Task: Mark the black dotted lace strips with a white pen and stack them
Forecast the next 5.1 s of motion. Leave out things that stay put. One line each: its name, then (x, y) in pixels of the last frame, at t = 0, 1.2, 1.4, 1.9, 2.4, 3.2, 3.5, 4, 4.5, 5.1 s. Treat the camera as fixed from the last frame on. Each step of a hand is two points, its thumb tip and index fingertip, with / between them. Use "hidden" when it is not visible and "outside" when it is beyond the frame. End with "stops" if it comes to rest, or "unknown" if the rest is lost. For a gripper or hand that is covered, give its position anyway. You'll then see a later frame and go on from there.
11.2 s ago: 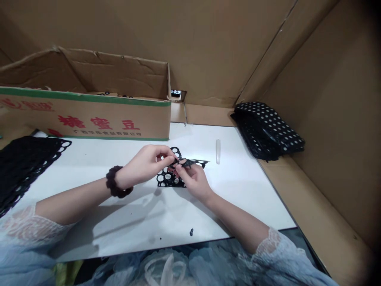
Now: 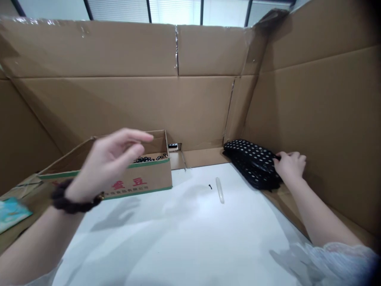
white pen: (220, 190) (220, 190) (220, 190) (208, 185) (176, 206) (180, 209) (179, 215) (177, 219) (185, 213) (177, 215)
black dotted lace strip: (257, 153) (209, 228) (202, 229) (204, 229) (202, 226) stops
left hand: (150, 158)/(155, 149) (169, 226)/(173, 223) (168, 221)/(173, 217) (163, 215)/(167, 212) (164, 209)/(160, 211) (162, 208)/(162, 209) (163, 209)/(161, 210) (162, 212)/(162, 215) (161, 203)/(160, 206) (159, 210)/(153, 216)
right hand: (275, 159)/(279, 156) (235, 200)/(238, 204) (226, 190)/(229, 188) (217, 186)/(211, 181) (181, 193)/(174, 202) (175, 206)/(177, 207) (173, 211)/(173, 220) (171, 212)/(172, 217) (176, 207)/(178, 214) (171, 212)/(174, 220)

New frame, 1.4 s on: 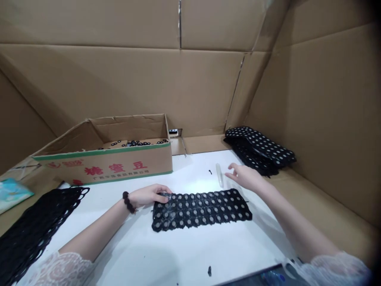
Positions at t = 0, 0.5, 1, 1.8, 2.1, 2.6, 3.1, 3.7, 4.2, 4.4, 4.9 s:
white pen: (220, 176) (210, 170) (179, 188) (183, 191) (181, 197) (178, 200) (187, 195) (179, 197) (173, 201) (174, 201) (180, 194)
left hand: (169, 202)/(174, 198) (165, 196)/(168, 194) (165, 191)/(161, 193) (164, 190)/(163, 191) (164, 191)/(162, 192) (163, 194)/(164, 197) (162, 186)/(161, 189) (160, 192)/(155, 198) (161, 195)/(158, 201) (160, 194)/(158, 199) (161, 189)/(158, 196)
right hand: (227, 174)/(229, 172) (218, 170)/(212, 166) (182, 176)/(175, 185) (176, 189)/(177, 190) (174, 193)/(174, 201) (172, 194)/(172, 198) (177, 190)/(179, 196) (172, 194)/(175, 201) (168, 196)/(171, 201) (167, 195)/(170, 201) (173, 193)/(175, 202)

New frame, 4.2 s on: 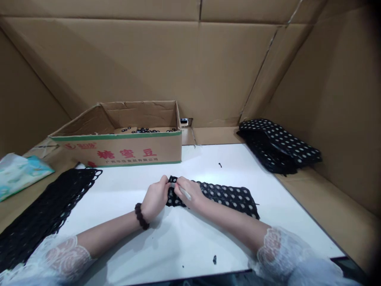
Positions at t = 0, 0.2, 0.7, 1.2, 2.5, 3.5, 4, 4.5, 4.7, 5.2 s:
white pen: (181, 190) (182, 191) (189, 185) (186, 189) (179, 186) (180, 187) (178, 190) (176, 188) (181, 186) (183, 189)
black dotted lace strip: (210, 195) (210, 196) (209, 196) (210, 195) (204, 193) (204, 194) stops
left hand: (169, 184)/(167, 189) (169, 182)/(166, 187) (170, 178)/(166, 185) (167, 186)/(165, 189) (163, 184)/(160, 187) (163, 188)/(160, 190) (162, 189)/(157, 192) (160, 189)/(156, 190) (160, 187)/(155, 190) (163, 188)/(160, 193)
right hand: (176, 185)/(179, 191) (176, 184)/(178, 190) (182, 183)/(184, 192) (177, 186)/(179, 196) (171, 183)/(173, 193) (173, 185)/(174, 195) (168, 187)/(172, 197) (168, 186)/(172, 190) (172, 184)/(174, 185) (175, 191)/(178, 190)

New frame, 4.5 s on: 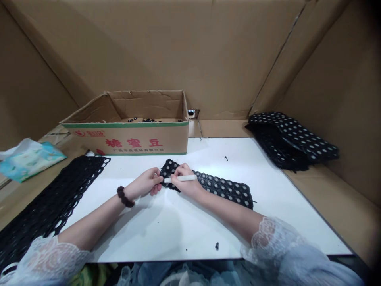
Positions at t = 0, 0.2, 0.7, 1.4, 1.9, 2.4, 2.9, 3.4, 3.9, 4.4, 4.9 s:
white pen: (181, 179) (187, 176) (188, 179) (187, 180) (185, 185) (187, 179) (188, 177) (182, 184) (190, 181) (194, 176) (191, 182)
left hand: (166, 178)/(161, 179) (166, 176)/(161, 179) (169, 177)/(165, 182) (169, 181)/(166, 183) (171, 185)/(168, 189) (168, 179)/(166, 181) (169, 174)/(165, 179) (173, 182)/(169, 186) (174, 181)/(172, 188) (175, 179)/(172, 182) (178, 180)/(170, 188)
right hand: (173, 176)/(177, 180) (178, 174)/(180, 175) (180, 181)/(183, 180) (179, 182)/(181, 181) (176, 184)/(177, 184) (179, 178)/(181, 178) (180, 175)/(182, 177) (176, 178)/(177, 179) (181, 182)/(183, 183) (185, 176)/(188, 176) (181, 179)/(184, 180)

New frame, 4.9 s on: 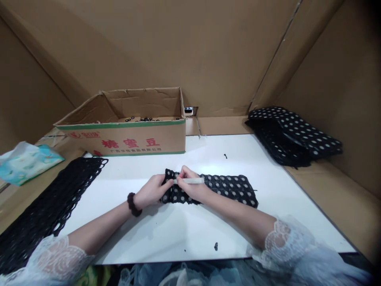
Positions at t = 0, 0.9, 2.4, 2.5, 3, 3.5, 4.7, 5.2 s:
white pen: (189, 181) (189, 175) (190, 175) (190, 176) (189, 180) (184, 188) (187, 184) (203, 177)
black dotted lace strip: (208, 188) (204, 188) (201, 188) (201, 188) (200, 189) (199, 188) (201, 187) (199, 182)
left hand: (175, 180)/(168, 188) (170, 176)/(165, 182) (171, 177)/(169, 181) (171, 177)/(167, 182) (170, 180)/(167, 182) (173, 179)/(168, 185) (173, 182)/(169, 184) (172, 179)/(170, 175)
right hand: (179, 178)/(182, 180) (181, 172)/(183, 175) (180, 173)/(182, 183) (179, 174)/(181, 182) (177, 176)/(185, 185) (174, 177)/(177, 180) (177, 179)/(181, 187) (186, 170)/(188, 181)

